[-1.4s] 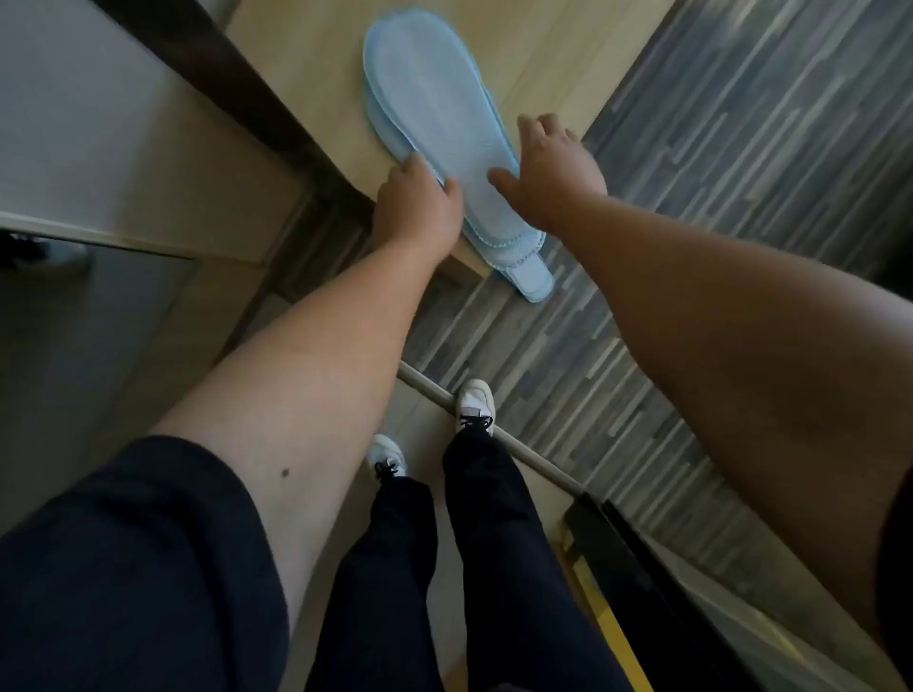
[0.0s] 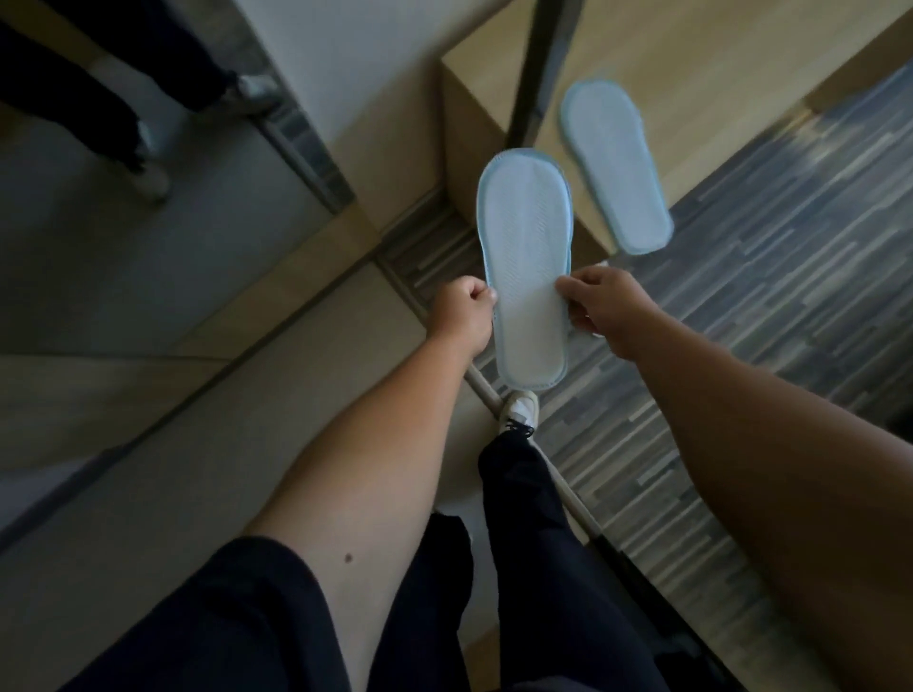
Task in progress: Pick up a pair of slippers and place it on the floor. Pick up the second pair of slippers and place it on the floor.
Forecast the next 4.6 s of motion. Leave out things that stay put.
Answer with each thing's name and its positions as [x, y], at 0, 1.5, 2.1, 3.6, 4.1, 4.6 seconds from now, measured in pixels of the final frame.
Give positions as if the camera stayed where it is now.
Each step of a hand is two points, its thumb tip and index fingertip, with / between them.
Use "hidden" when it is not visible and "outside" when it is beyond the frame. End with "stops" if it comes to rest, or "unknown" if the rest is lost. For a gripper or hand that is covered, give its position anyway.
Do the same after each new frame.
blue slipper with white sole: [526, 268] [374, 329] [388, 310] [378, 299] stops
left hand: [493, 292]/[496, 301] [358, 335]/[361, 341] [368, 315]/[368, 315] [382, 382]/[351, 329] [485, 341]/[456, 275] [606, 243]/[582, 191]
right hand: [556, 280]/[555, 290] [387, 322]/[393, 325] [395, 299]/[404, 301] [416, 362]/[433, 308] [548, 325]/[585, 273] [643, 225]/[667, 192]

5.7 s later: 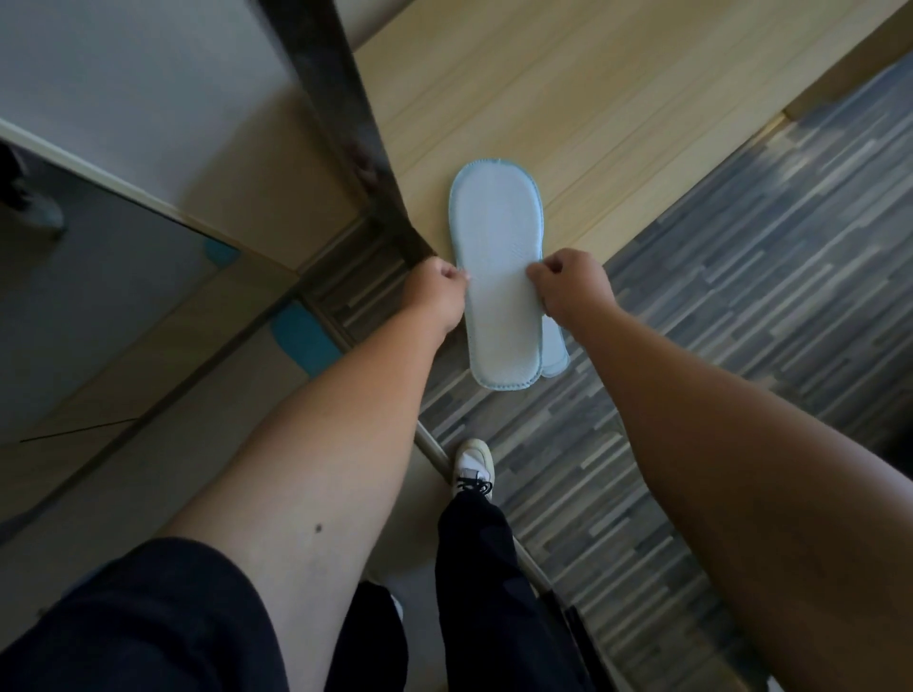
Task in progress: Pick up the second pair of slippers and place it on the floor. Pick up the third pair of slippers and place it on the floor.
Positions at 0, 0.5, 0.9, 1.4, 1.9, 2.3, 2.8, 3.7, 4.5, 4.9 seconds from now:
blue slipper with white sole: [499, 274] [334, 431] [153, 517] [171, 456] [228, 442] [255, 405] [263, 399] stops
left hand: [467, 269]/[463, 278] [303, 430]/[293, 452] [121, 525]/[116, 544] [163, 464]/[184, 456] [197, 443]/[214, 448] [226, 408]/[237, 410] [234, 401]/[242, 405] [207, 437]/[207, 442] [232, 550]/[213, 492] [392, 542]/[385, 481]
right hand: [536, 267]/[537, 281] [356, 416]/[370, 425] [170, 506]/[187, 503] [185, 470]/[189, 466] [237, 417]/[237, 424] [260, 387]/[264, 389] [265, 379]/[272, 381] [247, 413]/[262, 402] [275, 535]/[300, 487] [441, 534]/[478, 495]

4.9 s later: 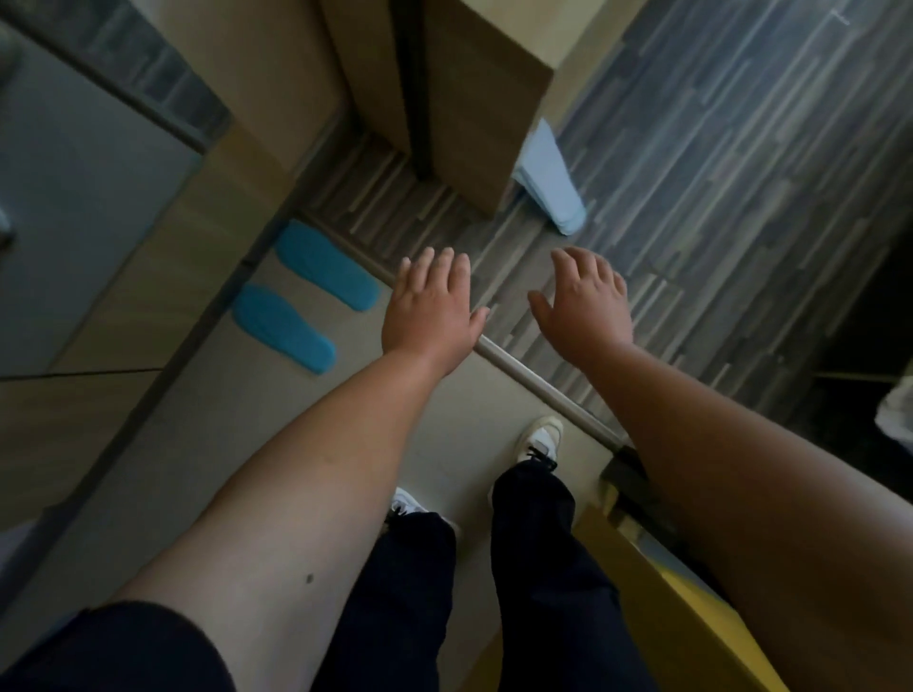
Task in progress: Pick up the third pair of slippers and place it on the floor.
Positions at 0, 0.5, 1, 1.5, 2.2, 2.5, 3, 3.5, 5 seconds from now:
blue slipper with white sole: [551, 178] [551, 178] [551, 178] [551, 178] [556, 161] [616, 142] [659, 46] [468, 94] outside
left hand: [483, 303]/[458, 249] [602, 239]/[570, 196] [589, 196]/[560, 177] [549, 170]/[537, 177] [541, 163]/[539, 171] [590, 143]/[590, 146] [613, 44]/[611, 57] [417, 121]/[428, 133] outside
right hand: [531, 288]/[557, 245] [661, 237]/[679, 208] [628, 189]/[642, 175] [572, 171]/[581, 161] [577, 170]/[581, 171] [639, 147]/[640, 161] [695, 42]/[696, 56] [511, 81]/[526, 92] outside

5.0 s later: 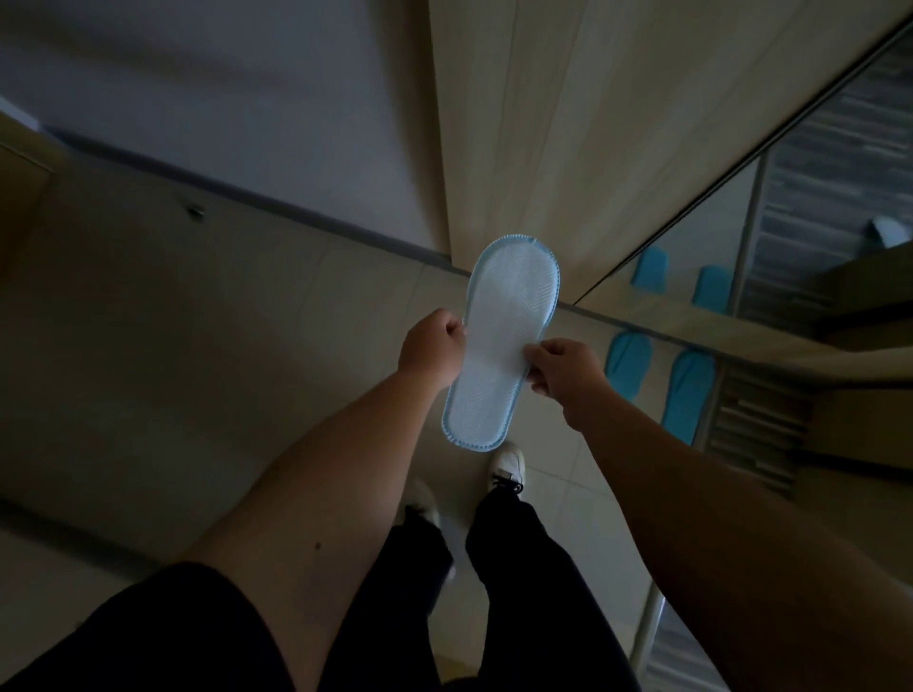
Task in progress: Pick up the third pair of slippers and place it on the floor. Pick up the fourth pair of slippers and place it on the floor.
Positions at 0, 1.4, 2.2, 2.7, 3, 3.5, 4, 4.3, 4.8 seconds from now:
blue slipper with white sole: [498, 342] [486, 319] [483, 334] [487, 333] [487, 337] [492, 326] stops
left hand: [459, 325]/[458, 337] [468, 300]/[474, 304] [467, 319]/[466, 325] [472, 314]/[470, 317] [471, 313]/[466, 313] [452, 323]/[445, 324] [495, 393]/[512, 343] [616, 490]/[648, 430] outside/[854, 659]
right hand: [528, 348]/[525, 358] [515, 318]/[530, 316] [499, 329]/[497, 335] [504, 328]/[504, 333] [508, 325]/[511, 332] [493, 367]/[496, 375] [542, 420]/[593, 405] [649, 535]/[709, 531] outside

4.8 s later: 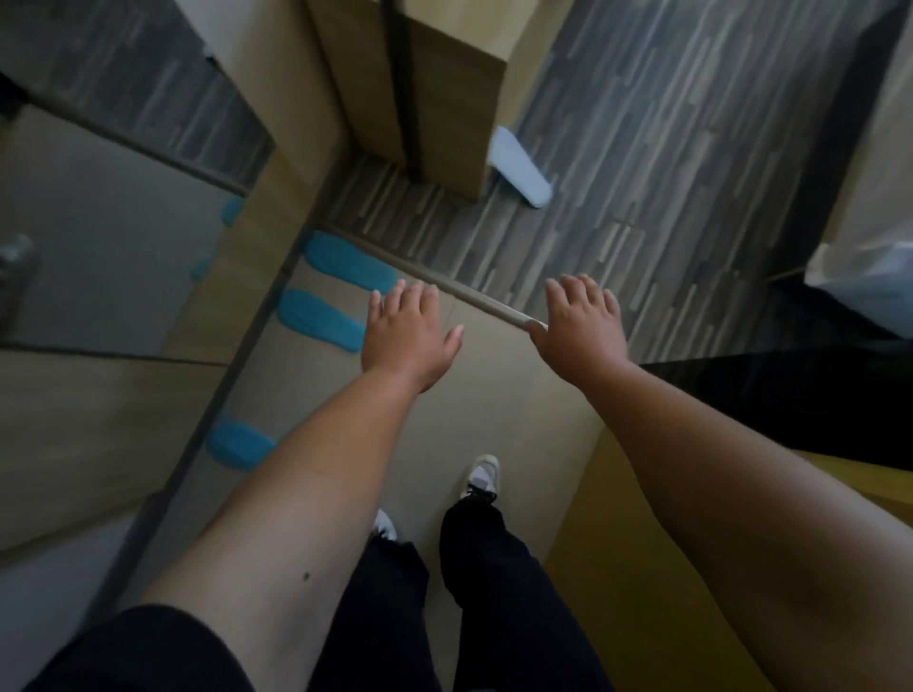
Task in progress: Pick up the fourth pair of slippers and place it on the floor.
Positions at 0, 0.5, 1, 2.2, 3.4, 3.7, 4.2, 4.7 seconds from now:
blue slipper with white sole: [519, 167] [519, 167] [519, 167] [533, 155] outside outside [68, 362] outside
left hand: [457, 324]/[427, 283] [542, 196]/[527, 165] [555, 138]/[538, 121] [519, 154]/[521, 162] outside outside/[377, 5] [6, 434]/[64, 443] outside
right hand: [531, 318]/[553, 276] [607, 201]/[632, 180] [616, 124]/[628, 116] [550, 144]/[548, 151] outside outside [80, 301]/[105, 309] outside

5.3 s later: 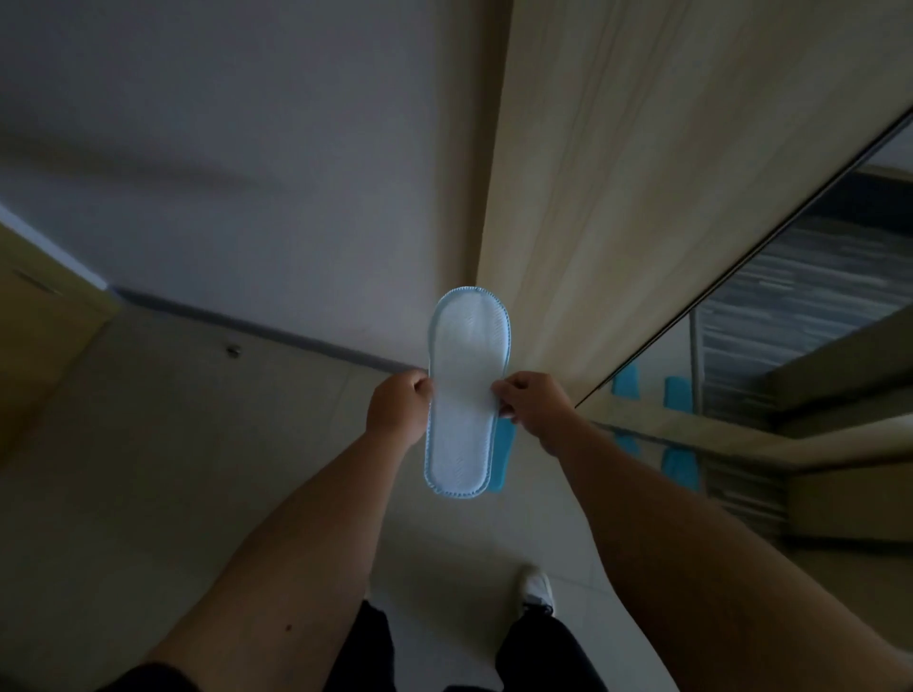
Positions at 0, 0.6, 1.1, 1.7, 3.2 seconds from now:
blue slipper with white sole: [465, 391] [424, 393] [435, 401] [421, 433] [438, 429]
left hand: [427, 382]/[427, 398] [395, 384]/[392, 398] [434, 390]/[434, 397] [405, 410]/[411, 415] [424, 410]/[423, 412]
right hand: [497, 388]/[496, 400] [448, 396]/[448, 404] [433, 410]/[436, 415] [444, 427]/[443, 430] [453, 422]/[456, 426]

